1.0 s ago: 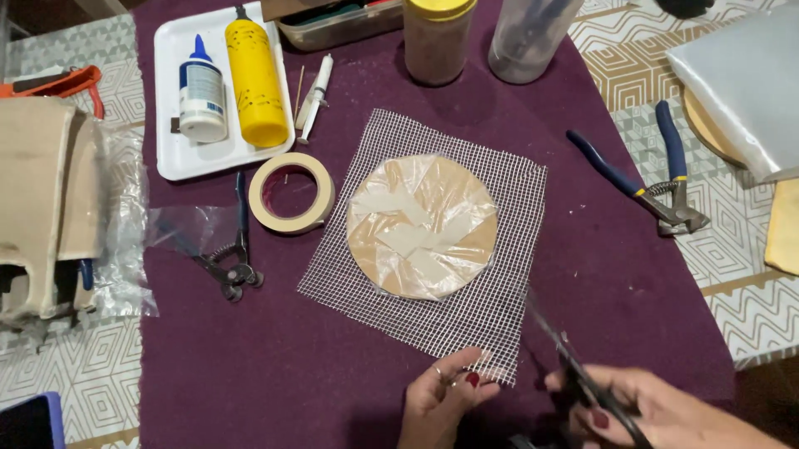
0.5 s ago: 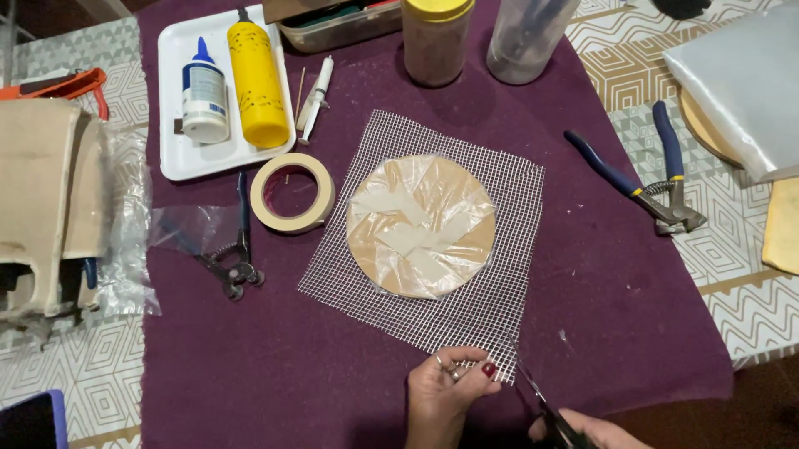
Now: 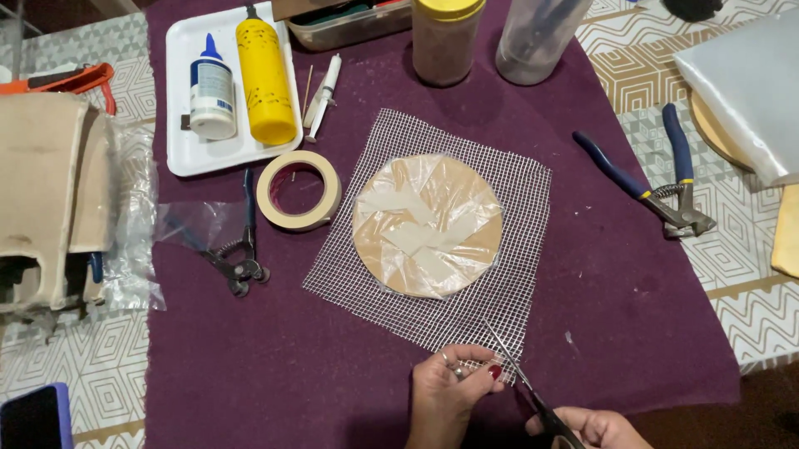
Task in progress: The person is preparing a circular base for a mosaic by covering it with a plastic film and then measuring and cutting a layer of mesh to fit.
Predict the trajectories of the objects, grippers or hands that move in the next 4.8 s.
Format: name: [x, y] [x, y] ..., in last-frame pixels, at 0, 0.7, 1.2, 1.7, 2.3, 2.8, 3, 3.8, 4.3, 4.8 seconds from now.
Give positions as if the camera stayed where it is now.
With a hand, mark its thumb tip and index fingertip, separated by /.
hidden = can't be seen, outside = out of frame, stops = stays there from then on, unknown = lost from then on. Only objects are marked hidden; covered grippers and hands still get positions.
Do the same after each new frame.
black-handled scissors: [531, 394] [523, 381] [522, 377] [520, 375] [520, 372] [519, 372] [521, 375] [576, 308] [625, 249] [599, 237]
left hand: [491, 377]/[492, 360] [496, 377]/[493, 361] [493, 377]/[493, 361] [493, 377]/[489, 360] [491, 380]/[488, 350] [493, 384]/[490, 355] [492, 384]/[487, 352] [475, 391]/[477, 361] [332, 259]/[326, 233] [338, 252]/[323, 232]
right hand: [560, 444]/[540, 420] [544, 425]/[528, 409] [540, 419]/[524, 408] [540, 404]/[516, 410] [536, 401]/[515, 407] [534, 403]/[518, 400] [533, 403]/[513, 408] unknown

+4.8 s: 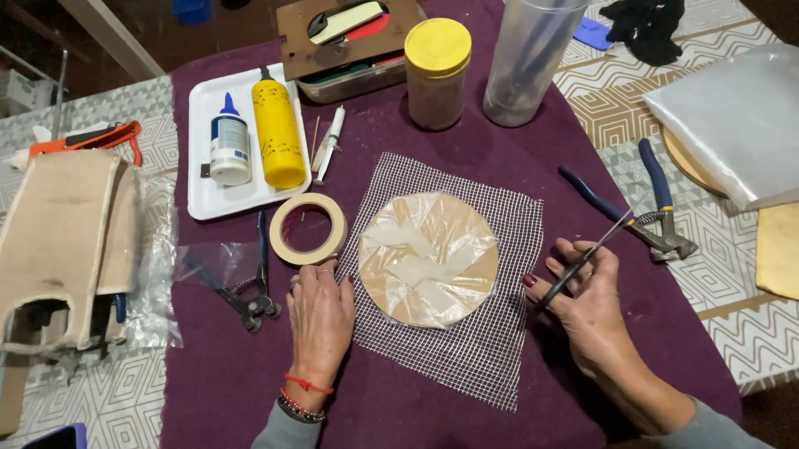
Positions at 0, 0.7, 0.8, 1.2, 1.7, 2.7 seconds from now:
black-handled scissors: [584, 258] [534, 241] [534, 239] [528, 203] [508, 170] [500, 325]
white square mesh sheet: [437, 273] [437, 280] [437, 279] [453, 286] [466, 284] [474, 284]
plastic-wrapped round wooden base: [428, 259] [431, 265] [431, 264] [441, 278] [459, 278] [468, 277]
left hand: [346, 281]/[331, 264] [352, 288]/[347, 270] [351, 292]/[352, 270] [391, 353]/[388, 331] [467, 404]/[462, 364] [470, 412]/[467, 372]
right hand: [533, 289]/[577, 247] [512, 284]/[538, 242] [512, 280]/[537, 238] [531, 241]/[534, 199] [524, 215]/[519, 169] [495, 363]/[520, 306]

